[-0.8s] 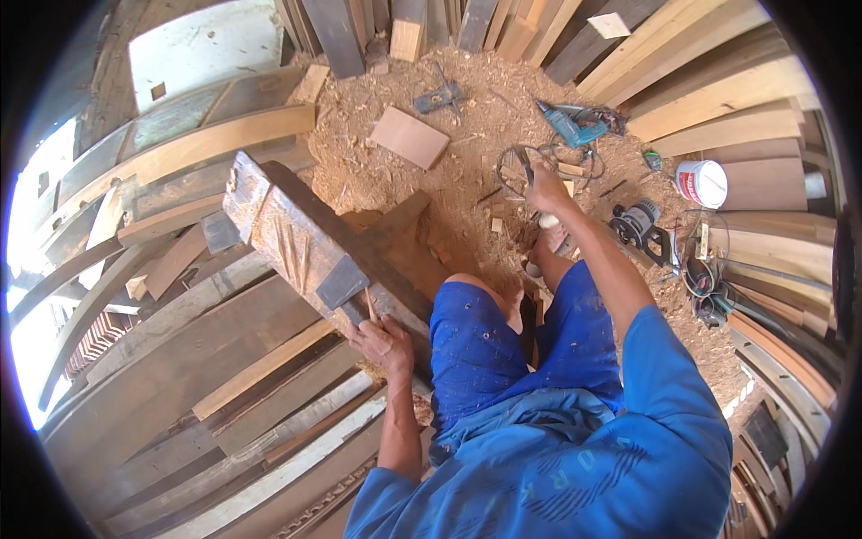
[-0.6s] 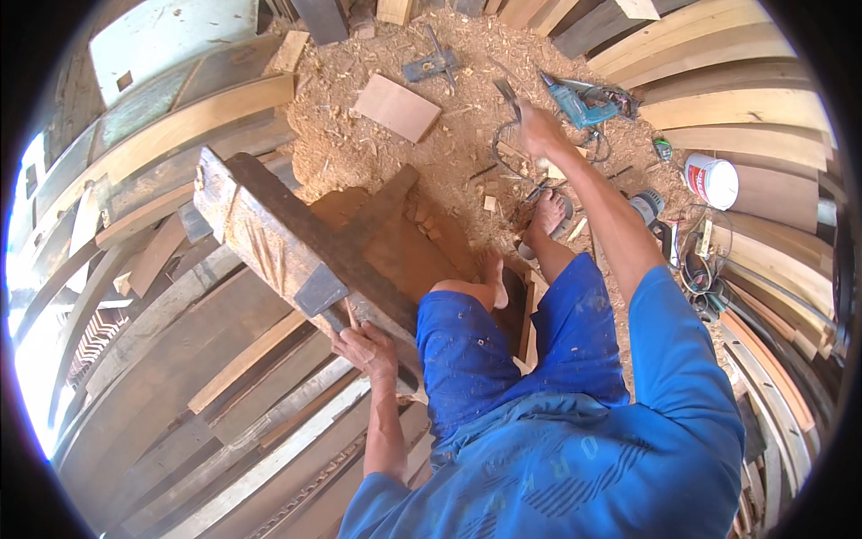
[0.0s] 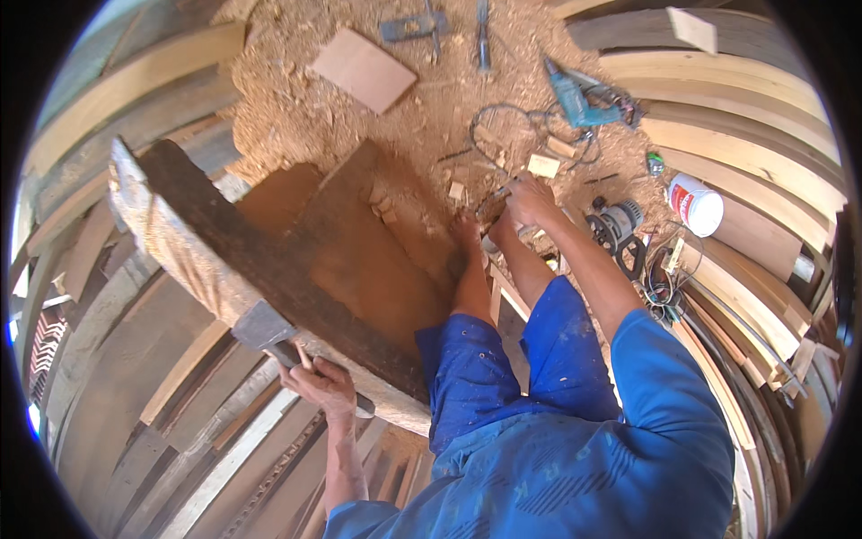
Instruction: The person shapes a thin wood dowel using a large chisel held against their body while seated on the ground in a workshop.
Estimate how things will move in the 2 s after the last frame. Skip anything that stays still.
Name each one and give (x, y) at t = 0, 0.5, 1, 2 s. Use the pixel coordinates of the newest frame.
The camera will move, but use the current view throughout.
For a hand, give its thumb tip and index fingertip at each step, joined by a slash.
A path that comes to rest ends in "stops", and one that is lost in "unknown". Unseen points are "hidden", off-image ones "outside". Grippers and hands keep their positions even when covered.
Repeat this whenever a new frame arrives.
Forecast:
left hand: (315, 358)/(309, 365) (314, 387)/(296, 382) (309, 384)/(291, 377) (465, 217)/(463, 217)
right hand: (517, 199)/(516, 190) (470, 165)/(461, 157) (572, 156)/(578, 143) (609, 94)/(614, 85)

